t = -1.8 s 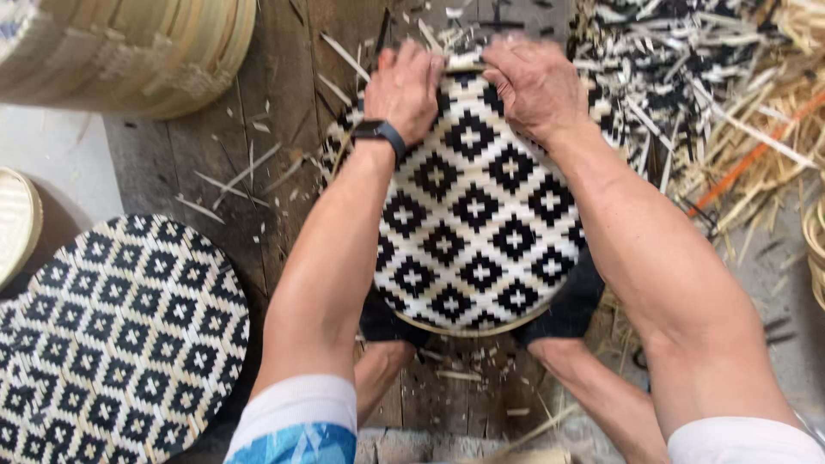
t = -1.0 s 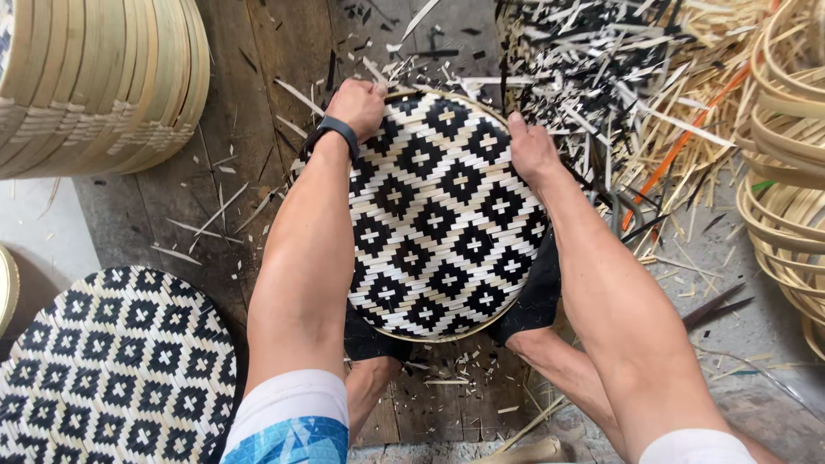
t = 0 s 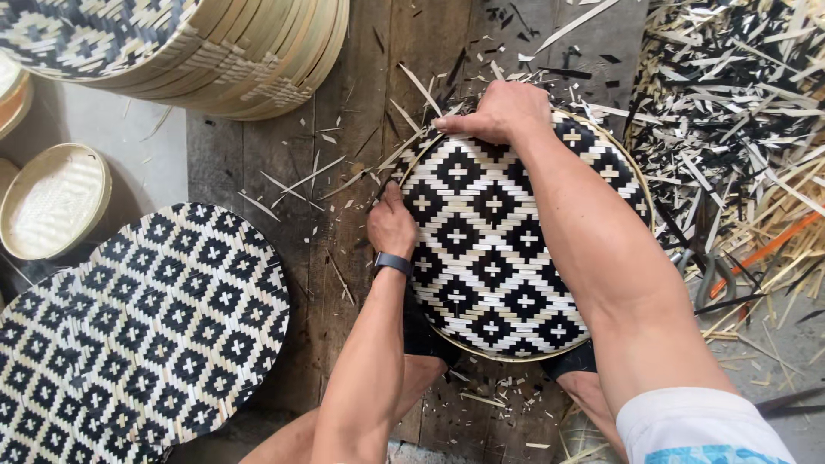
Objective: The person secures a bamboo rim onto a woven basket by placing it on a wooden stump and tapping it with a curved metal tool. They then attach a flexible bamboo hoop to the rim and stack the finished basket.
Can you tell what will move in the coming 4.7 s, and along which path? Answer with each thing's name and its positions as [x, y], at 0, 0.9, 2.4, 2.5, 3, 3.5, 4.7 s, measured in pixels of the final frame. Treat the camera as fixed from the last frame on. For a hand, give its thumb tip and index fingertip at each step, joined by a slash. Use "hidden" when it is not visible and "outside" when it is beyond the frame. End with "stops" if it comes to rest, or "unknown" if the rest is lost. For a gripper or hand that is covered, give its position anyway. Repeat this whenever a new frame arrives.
black-and-white woven basket with bamboo rim: [518, 235] [521, 239] [513, 201] [507, 206] [523, 204] [520, 298] [529, 267]
left hand: [391, 184]/[396, 197] [391, 219]/[401, 240] [377, 211]/[375, 214] [377, 201]/[382, 213] [373, 189]/[392, 183] [358, 205]/[377, 205] [486, 283]/[433, 237]
right hand: [436, 131]/[495, 131] [402, 170]/[451, 149] [725, 280]/[737, 263] [683, 255]/[690, 246] [723, 183]/[694, 205] [752, 248]/[697, 245] [536, 272]/[544, 215]

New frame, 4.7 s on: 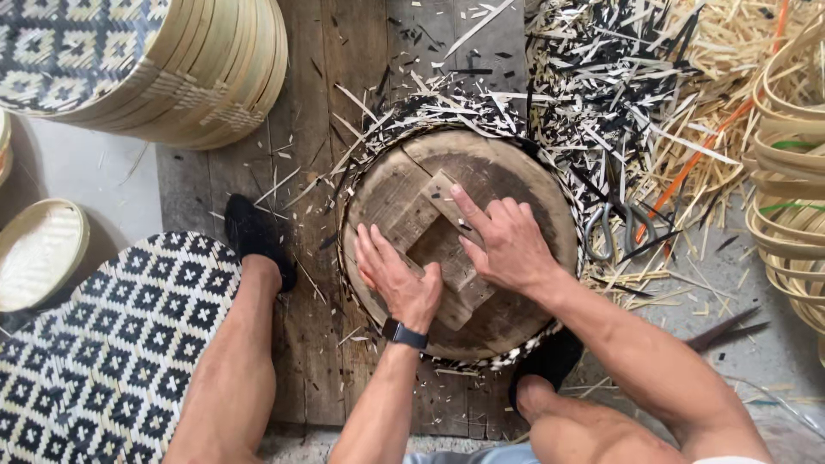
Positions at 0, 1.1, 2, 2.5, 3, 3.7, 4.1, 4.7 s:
black-and-white woven basket with bamboo rim: [460, 242] [450, 244] [449, 248] [452, 247] [450, 246] [449, 246] [433, 245] [443, 240]
round wooden mold with handle: [460, 242] [451, 242] [449, 245] [452, 246] [450, 245] [449, 245] [433, 243] [443, 238]
large grey-handled scissors: [611, 217] [609, 233] [585, 260] [578, 248] [576, 264] [578, 222] [570, 238] [554, 195]
left hand: [429, 268]/[371, 231] [426, 244]/[394, 203] [429, 240]/[414, 188] [435, 237]/[428, 185] [435, 235]/[428, 183] [433, 235]/[428, 186] [430, 233]/[424, 187] [429, 263]/[383, 243]
right hand: [467, 246]/[458, 190] [602, 255]/[625, 237] [586, 269]/[609, 274] [577, 256]/[602, 262] [577, 282]/[597, 288] [579, 233]/[600, 225] [580, 245]/[596, 250] [555, 210]/[579, 190]

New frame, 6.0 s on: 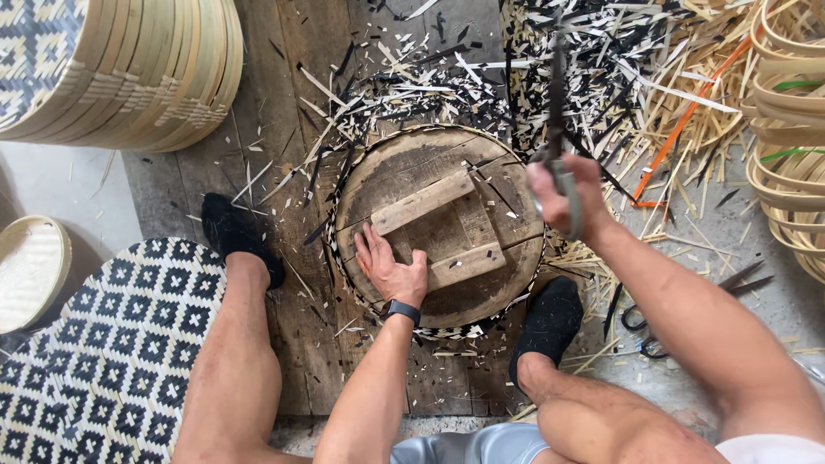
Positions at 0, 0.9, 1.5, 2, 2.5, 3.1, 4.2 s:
large grey-handled scissors: [556, 148] [544, 173] [545, 166] [533, 166] [524, 158] [544, 178] [543, 180]
left hand: [415, 252]/[371, 223] [413, 251]/[367, 221] [407, 253]/[371, 212] [410, 248]/[376, 205] [403, 247]/[375, 194] [420, 270]/[354, 256] [402, 262]/[349, 227]
right hand: [517, 174]/[535, 190] [563, 186]/[581, 189] [569, 174]/[580, 177] [549, 170]/[567, 168] [545, 163]/[556, 157] [566, 189]/[577, 190] [562, 189]/[575, 189]

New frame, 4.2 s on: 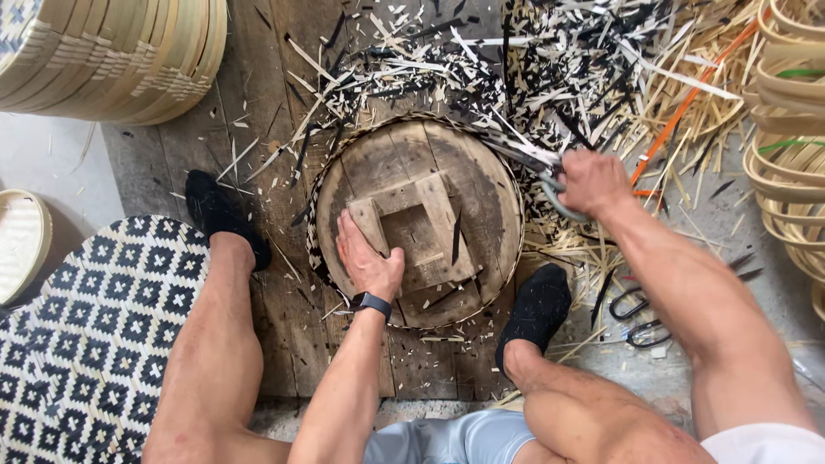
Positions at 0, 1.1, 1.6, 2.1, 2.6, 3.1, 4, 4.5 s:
black-and-white woven basket with bamboo rim: [416, 222] [418, 229] [420, 230] [415, 238] [413, 237] [424, 229] stops
round wooden mold with handle: [418, 222] [418, 229] [420, 230] [415, 238] [413, 237] [424, 229] stops
large grey-handled scissors: [541, 168] [544, 172] [514, 144] [530, 168] [525, 169] [528, 163] [521, 154] [530, 159]
left hand: [393, 249]/[339, 211] [387, 241]/[354, 189] [389, 240]/[355, 189] [386, 237]/[379, 179] [389, 231]/[382, 175] [394, 256]/[336, 236] [394, 237]/[351, 193] [397, 230]/[369, 172]
right hand: [560, 177]/[574, 177] [552, 184]/[573, 172] [528, 153]/[549, 144] [549, 176]/[559, 168] [543, 175]/[556, 170] [540, 174]/[569, 174] [532, 168]/[562, 145] [533, 173]/[566, 160]

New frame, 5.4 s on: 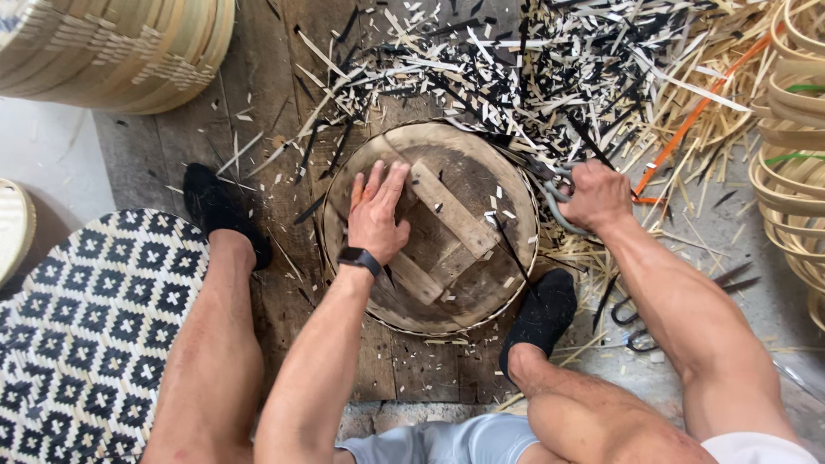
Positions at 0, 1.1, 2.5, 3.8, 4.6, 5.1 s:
black-and-white woven basket with bamboo rim: [429, 229] [434, 232] [432, 229] [426, 227] [430, 232] [445, 204]
round wooden mold with handle: [429, 229] [434, 232] [432, 229] [426, 227] [428, 235] [442, 206]
large grey-handled scissors: [548, 178] [569, 191] [597, 159] [608, 172] stops
left hand: [401, 221]/[392, 163] [410, 244]/[348, 217] [386, 158]/[367, 146] [377, 137]/[365, 134] [324, 221]/[322, 224] [355, 261]/[348, 267]
right hand: [554, 186]/[577, 183] [578, 195]/[594, 201] [604, 201]/[635, 163] [518, 301]/[521, 293] [521, 269]/[527, 253] [549, 233]/[555, 221]

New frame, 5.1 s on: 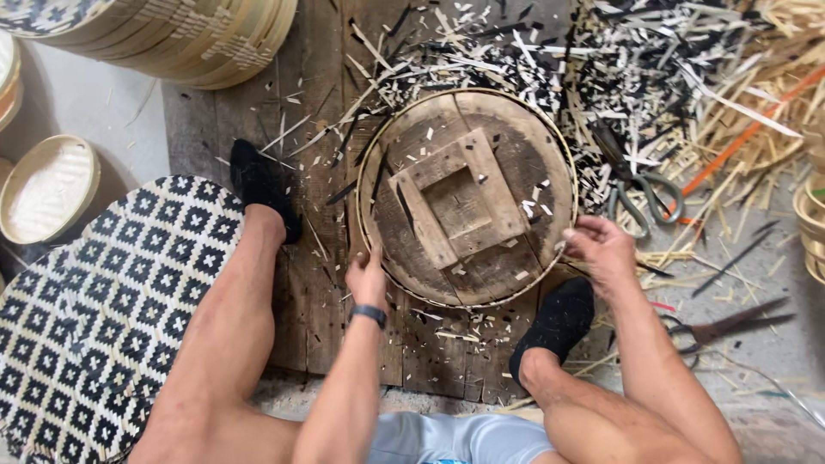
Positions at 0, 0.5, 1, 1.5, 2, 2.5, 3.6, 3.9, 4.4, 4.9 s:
black-and-white woven basket with bamboo rim: [467, 198] [458, 188] [468, 197] [448, 162] [444, 157] [294, 114] [479, 183] [481, 175] [478, 166] [506, 159]
round wooden mold with handle: [464, 200] [457, 189] [467, 199] [467, 171] [576, 245] [521, 183] hidden hidden hidden hidden
left hand: [374, 246]/[367, 252] [407, 282]/[415, 278] [385, 248]/[386, 259] [366, 250]/[341, 199] [361, 199]/[332, 152] [71, 118]/[130, 109] [346, 154]/[358, 150] [428, 167]/[405, 138] [529, 302]/[535, 274] [522, 310]/[541, 283]
right hand: [568, 233]/[576, 222] [548, 247]/[553, 250] [483, 229]/[498, 203] [447, 201]/[460, 170] [604, 246]/[578, 220] [559, 240]/[544, 188] [619, 199]/[632, 214] [617, 219]/[629, 240] [623, 146]/[648, 144] [695, 127]/[678, 149]

